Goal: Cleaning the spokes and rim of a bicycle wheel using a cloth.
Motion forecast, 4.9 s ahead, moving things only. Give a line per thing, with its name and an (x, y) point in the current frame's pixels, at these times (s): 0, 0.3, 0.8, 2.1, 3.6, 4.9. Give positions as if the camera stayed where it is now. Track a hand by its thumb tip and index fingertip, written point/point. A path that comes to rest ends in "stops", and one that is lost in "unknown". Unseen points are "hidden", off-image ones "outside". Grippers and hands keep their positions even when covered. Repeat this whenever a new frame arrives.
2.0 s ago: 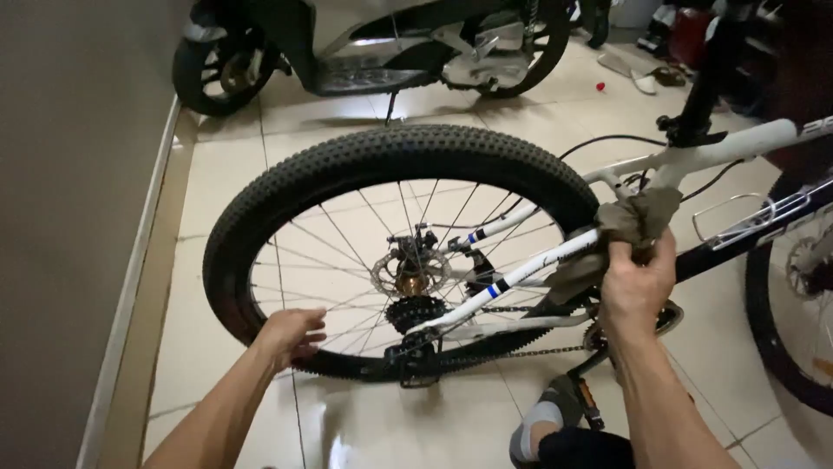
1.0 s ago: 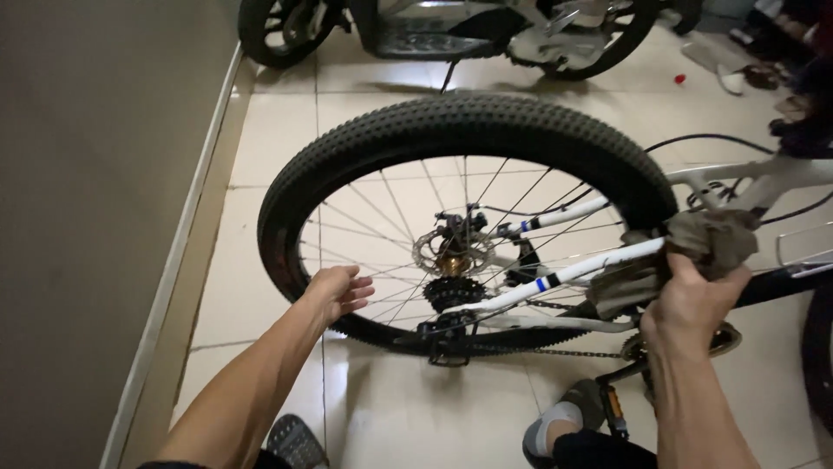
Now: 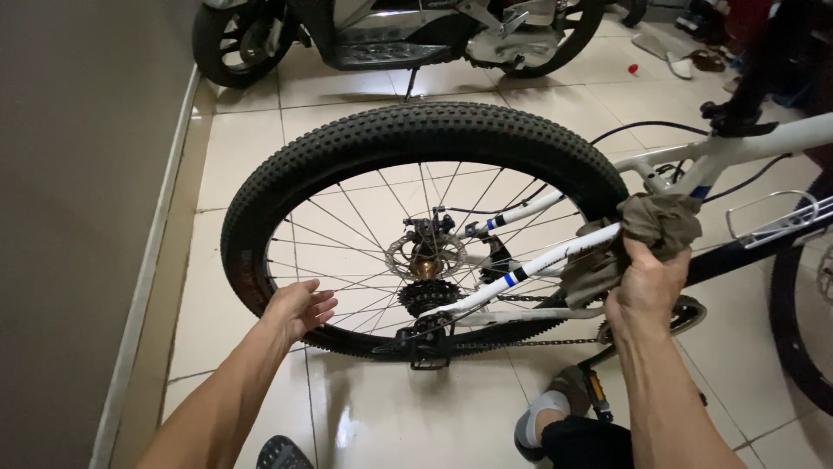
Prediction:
left hand: (311, 285)/(318, 287) (308, 284)/(314, 286) (307, 276)/(313, 286) (315, 243)/(322, 240) (321, 238)/(322, 237) (326, 234)/(328, 232)
right hand: (633, 232)/(658, 218) (625, 229)/(653, 212) (627, 213)/(659, 204) (636, 222)/(652, 206) (629, 226)/(643, 212) (629, 228)/(648, 211)

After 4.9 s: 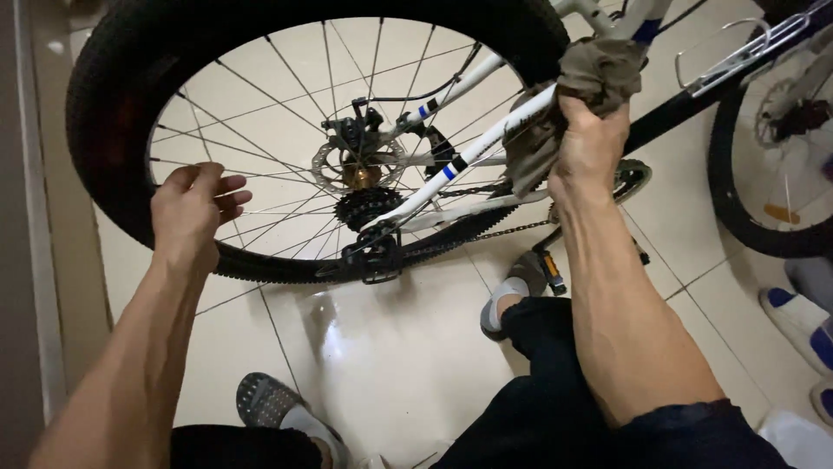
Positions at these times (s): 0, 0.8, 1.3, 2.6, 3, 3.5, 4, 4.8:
grey-brown cleaning cloth: (592, 78) (587, 78) (576, 91) (540, 106) (536, 131) (400, 211) (324, 341) (308, 326)
white and black mountain bike: (437, 175) (442, 175) (441, 176) (441, 170) (441, 169) (417, 171) (391, 176) (391, 176)
left hand: (212, 170)/(219, 168) (214, 168)/(221, 170) (219, 172)/(227, 170) (222, 168)/(228, 167) (223, 162)/(222, 161) (208, 171)/(225, 165) (266, 259)/(271, 254) (258, 256)/(260, 258)
right hand: (567, 95)/(587, 70) (561, 95)/(580, 71) (550, 107)/(558, 92) (509, 128)/(517, 116) (522, 164)/(549, 126) (429, 224)/(409, 189) (334, 343)/(326, 332) (321, 318)/(323, 307)

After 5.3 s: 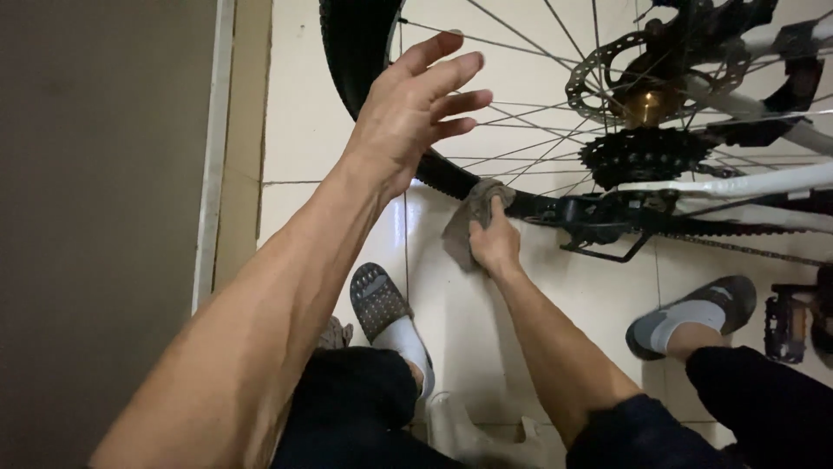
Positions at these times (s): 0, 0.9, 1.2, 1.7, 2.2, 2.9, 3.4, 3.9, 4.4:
grey-brown cleaning cloth: (476, 211) (483, 197) (475, 197) (480, 202) (487, 214) (496, 208) (485, 200) (505, 220) (502, 219)
left hand: (470, 68)/(463, 39) (462, 2)/(466, 43) (463, 2)/(464, 35) (462, 3)/(465, 39) (459, 2)/(464, 39) (463, 6)/(461, 39) (461, 10)/(462, 37) (467, 9)/(464, 30) (460, 12)/(458, 33)
right hand: (475, 226)/(498, 198) (477, 213)/(493, 184) (468, 222)/(484, 187) (478, 223)/(497, 191) (497, 244)/(509, 210) (517, 225)/(528, 231) (468, 226)/(482, 207) (541, 230)/(541, 214) (543, 220)/(534, 218)

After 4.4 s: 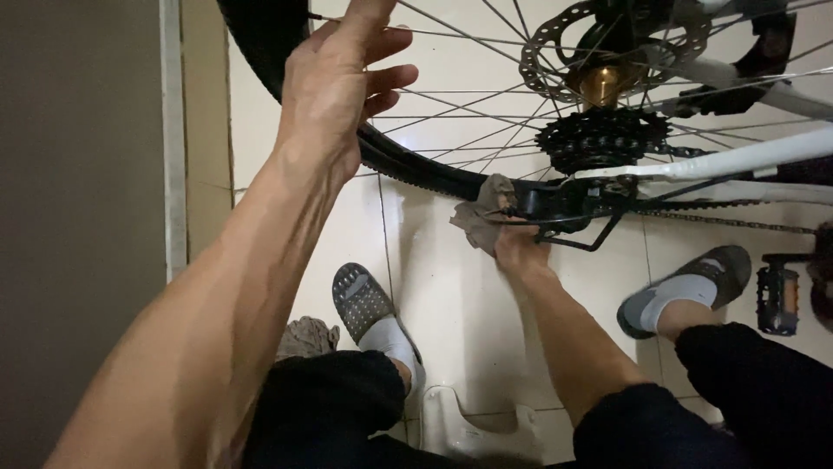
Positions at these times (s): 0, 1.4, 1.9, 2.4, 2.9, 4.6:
grey-brown cleaning cloth: (485, 211) (496, 203) (444, 192) (444, 201) (480, 202) (491, 197)
white and black mountain bike: (640, 120) (695, 130) (679, 128) (651, 121) (657, 118) (676, 120)
left hand: (377, 0)/(397, 24) outside/(412, 20) outside/(402, 30) outside/(404, 28) outside/(400, 26) outside/(408, 17)
right hand: (527, 208)/(519, 207) (487, 238)/(498, 233) (433, 217)/(435, 202) (456, 223)/(457, 204) (482, 208)/(485, 198) (486, 217)/(482, 205)

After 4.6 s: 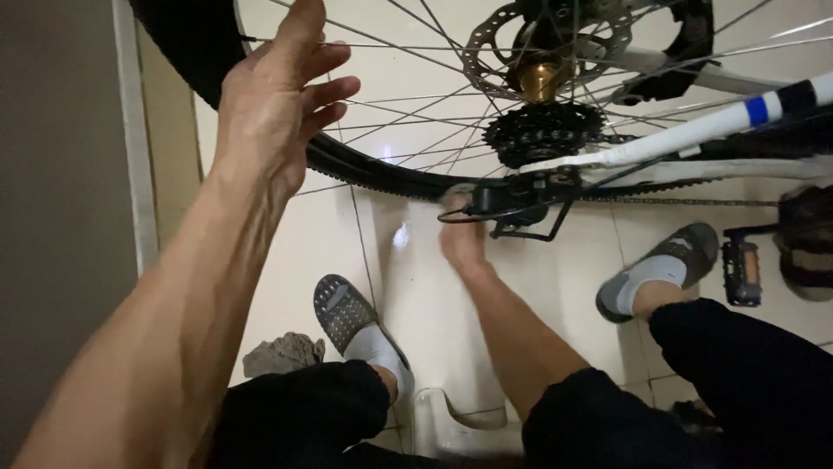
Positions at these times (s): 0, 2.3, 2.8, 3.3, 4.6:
grey-brown cleaning cloth: (457, 198) hidden hidden hidden (419, 192)
white and black mountain bike: (583, 112) (619, 119) (599, 127) (601, 125) (562, 114)
left hand: (306, 17)/(331, 41) (290, 40)/(312, 55) (302, 57)/(320, 66) (354, 121)/(361, 140) (299, 60)/(329, 88)

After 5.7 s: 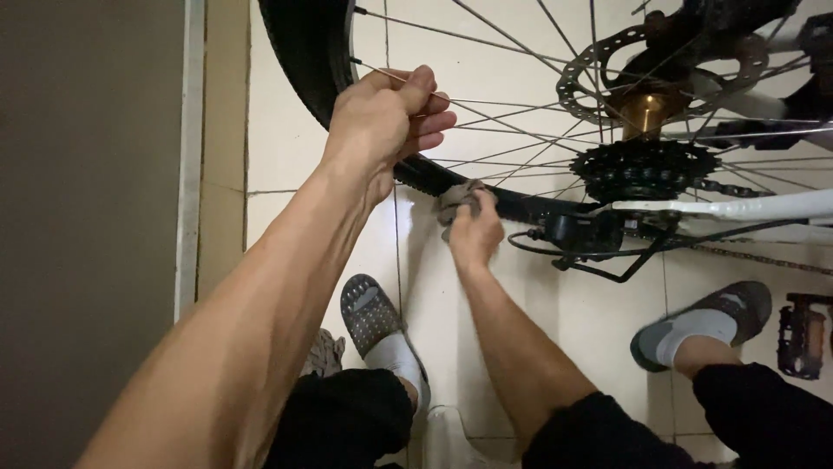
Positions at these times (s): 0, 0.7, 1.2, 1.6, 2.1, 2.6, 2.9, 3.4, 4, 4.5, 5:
grey-brown cleaning cloth: (459, 201) (466, 188) (474, 199) (474, 191) (480, 187) (470, 188) (473, 199) (470, 206) (495, 206) (497, 198) (499, 196)
right hand: (467, 211)/(474, 192) (472, 195)/(476, 180) (484, 212)/(479, 188) (482, 201)/(488, 179) (487, 199)/(486, 185) (464, 202)/(463, 187) (478, 212)/(475, 195) (477, 220)/(474, 206) (499, 208)/(504, 199) (473, 224)/(507, 188) (471, 206)/(519, 178)

